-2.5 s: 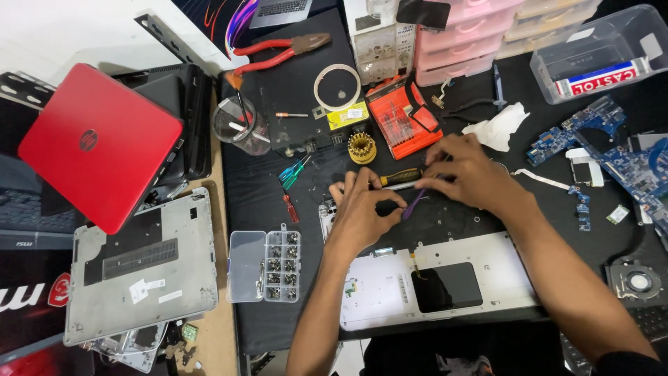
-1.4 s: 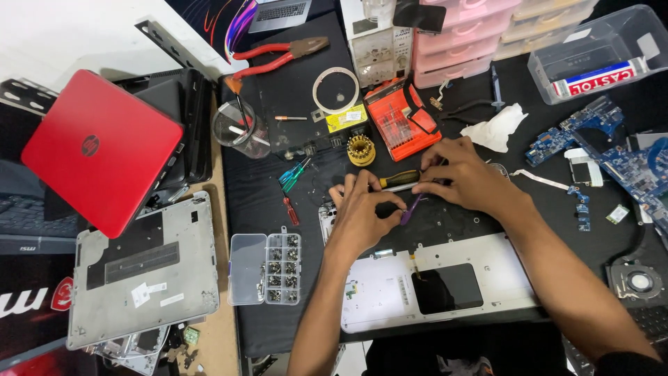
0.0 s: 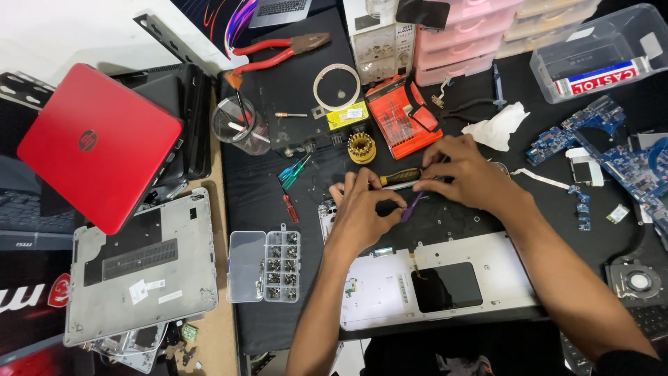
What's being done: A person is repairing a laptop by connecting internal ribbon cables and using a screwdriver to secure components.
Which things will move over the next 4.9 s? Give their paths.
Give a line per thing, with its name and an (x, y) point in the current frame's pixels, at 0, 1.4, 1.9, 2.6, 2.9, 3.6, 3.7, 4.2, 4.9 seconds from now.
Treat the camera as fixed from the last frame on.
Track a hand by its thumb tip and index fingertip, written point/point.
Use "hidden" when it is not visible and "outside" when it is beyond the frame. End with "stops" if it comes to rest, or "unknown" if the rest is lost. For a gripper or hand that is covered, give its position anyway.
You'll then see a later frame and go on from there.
right hand: (415, 187)/(425, 183) (429, 174)/(440, 171) (418, 186)/(429, 181) (420, 182)/(430, 178) (427, 175)/(438, 171) (428, 176)/(438, 171) (418, 183)/(429, 180) stops

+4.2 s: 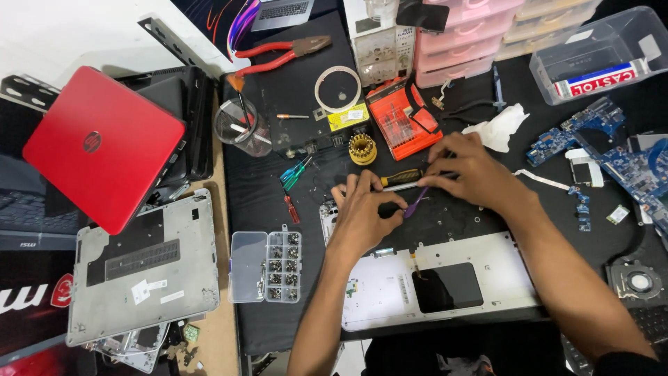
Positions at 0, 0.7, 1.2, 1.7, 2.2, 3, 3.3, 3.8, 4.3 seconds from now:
purple plastic tool: (419, 198) (418, 202) (425, 193) (415, 206) (415, 210) (426, 198) (432, 193) (425, 202) (422, 199)
right hand: (421, 182)/(431, 179) (420, 187)/(429, 180) (427, 177)/(437, 172) (417, 190)/(425, 183) (413, 194)/(424, 189) (428, 179)/(439, 176) (433, 175)/(444, 171) (425, 185)/(433, 181) (423, 182)/(432, 178)

